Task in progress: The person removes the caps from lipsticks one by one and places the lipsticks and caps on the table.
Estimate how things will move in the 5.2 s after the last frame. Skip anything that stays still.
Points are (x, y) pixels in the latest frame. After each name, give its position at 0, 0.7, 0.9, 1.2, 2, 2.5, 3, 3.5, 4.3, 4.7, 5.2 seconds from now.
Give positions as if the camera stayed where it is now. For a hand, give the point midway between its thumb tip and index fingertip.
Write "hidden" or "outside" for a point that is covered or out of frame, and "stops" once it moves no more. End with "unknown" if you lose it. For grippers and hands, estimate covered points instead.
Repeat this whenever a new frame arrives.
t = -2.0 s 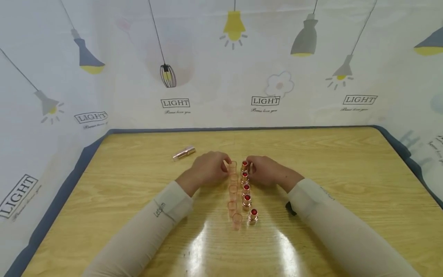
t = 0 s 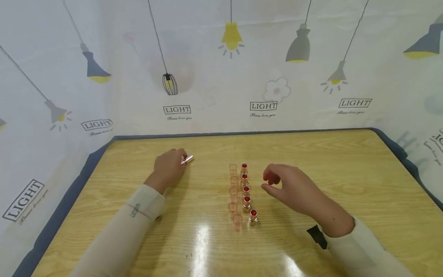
red lipstick in rose-gold tube: (188, 159) (184, 169) (186, 176) (194, 186) (234, 210) (247, 214) (250, 212) stops
clear pink lipstick cap: hidden (177, 173) (179, 180) (186, 190) (221, 212) (234, 214) (237, 212) (234, 209) stops
left hand: (188, 159) (186, 169) (187, 177) (194, 186) (228, 209) (242, 211) (245, 210) (240, 208) stops
right hand: (261, 183) (262, 195) (261, 201) (260, 205) (253, 208) stops

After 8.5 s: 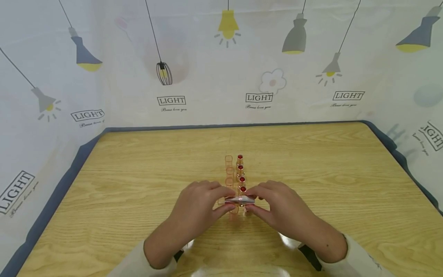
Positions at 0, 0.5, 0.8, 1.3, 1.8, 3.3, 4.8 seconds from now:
red lipstick in rose-gold tube: (243, 200) (243, 200) (243, 199) (244, 200) (243, 200) (243, 204) (250, 194)
clear pink lipstick cap: (230, 200) (230, 200) (231, 200) (230, 200) (230, 201) (228, 204) (219, 191)
left hand: (235, 199) (235, 199) (235, 199) (235, 199) (235, 200) (233, 203) (222, 189)
right hand: (245, 201) (245, 200) (246, 200) (245, 200) (245, 201) (244, 203) (255, 197)

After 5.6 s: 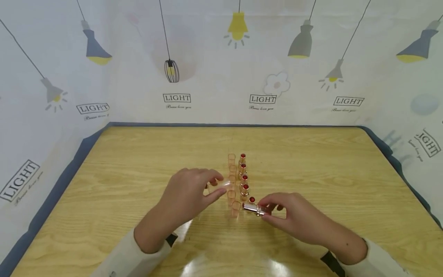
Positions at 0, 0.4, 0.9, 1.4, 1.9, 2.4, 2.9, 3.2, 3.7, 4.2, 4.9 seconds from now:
clear pink lipstick cap: (223, 186) (224, 187) (224, 187) (225, 187) (225, 188) (227, 188) (227, 189) (227, 190) (228, 199) (232, 210) (232, 215)
left hand: (225, 184) (226, 185) (227, 187) (227, 187) (227, 187) (228, 188) (228, 188) (227, 189) (228, 198) (234, 209) (232, 217)
right hand: (257, 209) (258, 214) (259, 212) (258, 215) (256, 217) stops

